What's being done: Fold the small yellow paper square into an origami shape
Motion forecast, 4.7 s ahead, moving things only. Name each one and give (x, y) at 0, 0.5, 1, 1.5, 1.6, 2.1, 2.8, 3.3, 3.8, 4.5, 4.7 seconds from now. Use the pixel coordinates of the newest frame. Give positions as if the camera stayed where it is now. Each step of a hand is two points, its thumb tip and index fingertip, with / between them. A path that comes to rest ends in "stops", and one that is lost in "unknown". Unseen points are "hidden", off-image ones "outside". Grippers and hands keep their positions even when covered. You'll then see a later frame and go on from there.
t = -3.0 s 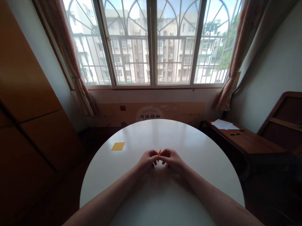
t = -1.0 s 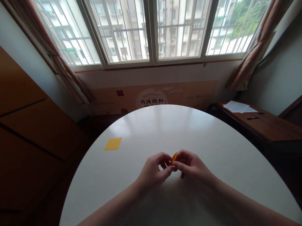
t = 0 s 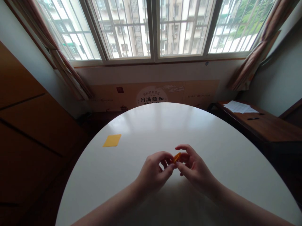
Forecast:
folded yellow origami paper: (176, 158) (177, 160) (175, 161) (175, 161) (175, 160) (170, 155) (174, 158) (174, 157) (174, 158) stops
left hand: (175, 164)/(175, 163) (172, 164)/(173, 166) (172, 165)/(174, 169) (173, 164)/(176, 168) (173, 162)/(174, 166) (172, 153)/(171, 161) (174, 158)/(175, 162) (173, 158)/(174, 162) (173, 160)/(175, 162) (175, 163)/(176, 165) (174, 164)/(175, 167)
right hand: (175, 163)/(175, 151) (177, 168)/(172, 148) (177, 168)/(172, 148) (174, 166)/(172, 149) (174, 165)/(173, 149) (176, 165)/(172, 162) (175, 164)/(177, 162) (176, 163)/(173, 161) (177, 162)/(175, 161) (178, 166)/(179, 165) (175, 168)/(176, 165)

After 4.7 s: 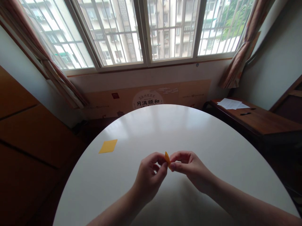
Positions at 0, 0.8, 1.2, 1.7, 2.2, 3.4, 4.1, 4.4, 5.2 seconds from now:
folded yellow origami paper: (168, 159) (167, 157) (166, 156) (165, 157) (165, 158) (165, 160) (163, 158) stops
left hand: (168, 163)/(169, 166) (166, 163)/(169, 163) (169, 160)/(169, 162) (170, 163)/(170, 161) (169, 160)/(169, 161) (170, 162)/(170, 163) (166, 156)/(165, 158) (164, 154)/(162, 157) (167, 158)/(166, 159)
right hand: (168, 166)/(170, 164) (169, 164)/(169, 163) (169, 162)/(168, 162) (170, 163)/(169, 163) (170, 164)/(171, 159) (169, 166)/(169, 162) (168, 165)/(167, 162) (170, 167)/(169, 160) (174, 162)/(172, 163)

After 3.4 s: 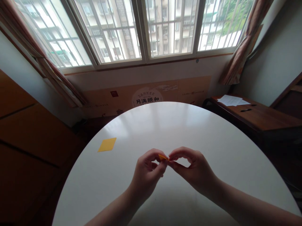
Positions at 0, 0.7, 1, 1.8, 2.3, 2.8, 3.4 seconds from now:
left hand: (169, 160)/(169, 161) (164, 154)/(163, 156) (162, 151)/(161, 155) (165, 156)/(165, 156) stops
right hand: (168, 164)/(168, 160) (167, 163)/(165, 160) (168, 164)/(168, 157) (173, 159)/(170, 161) stops

